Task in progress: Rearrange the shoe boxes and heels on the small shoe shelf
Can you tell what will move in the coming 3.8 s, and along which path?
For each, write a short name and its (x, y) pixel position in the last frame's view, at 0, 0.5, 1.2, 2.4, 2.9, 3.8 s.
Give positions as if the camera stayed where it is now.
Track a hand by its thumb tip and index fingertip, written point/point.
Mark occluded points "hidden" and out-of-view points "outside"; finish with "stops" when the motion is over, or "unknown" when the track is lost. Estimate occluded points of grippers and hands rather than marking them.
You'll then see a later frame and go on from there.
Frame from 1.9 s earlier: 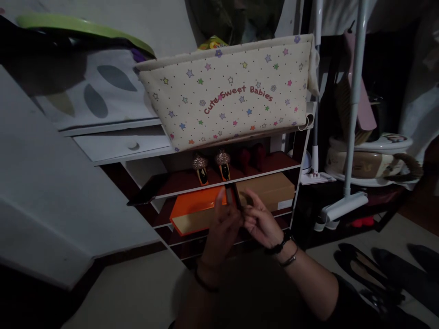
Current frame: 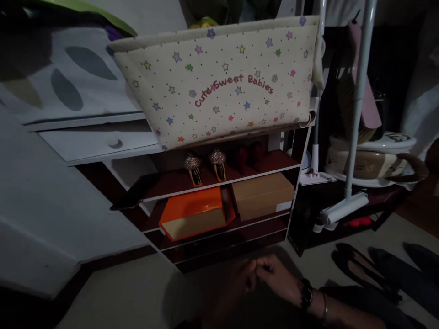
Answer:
brown cardboard shoe box: (263, 196) (263, 196) (263, 196) (272, 190) (274, 192) (277, 195)
orange shoe box: (196, 213) (196, 213) (196, 213) (196, 213) (191, 214) (186, 217)
left hand: (256, 258)/(253, 282) (257, 239)/(258, 248) (240, 223)/(238, 216) (245, 221)/(252, 218) (216, 222)/(216, 223) (222, 235)/(225, 231)
right hand: (251, 267)/(255, 289) (254, 244)/(258, 258) (295, 193)/(294, 203) (271, 212)/(275, 191) (271, 223)/(271, 201) (275, 227)/(261, 219)

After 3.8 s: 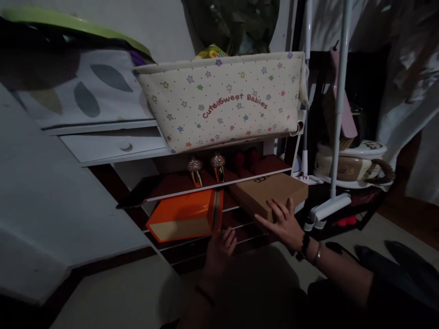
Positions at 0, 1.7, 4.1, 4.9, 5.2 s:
brown cardboard shoe box: (270, 196) (255, 199) stops
pair of dark red heels: (246, 161) (246, 161) (246, 161) (259, 161) (263, 162)
left hand: (220, 233)/(223, 229) (208, 241)/(210, 235) (175, 248)/(170, 239) (180, 243)/(169, 235) (181, 245)/(169, 234)
right hand: (268, 223)/(256, 216) (294, 197)/(298, 196) (217, 215)/(210, 201) (261, 169)/(266, 153) (220, 183)/(207, 169)

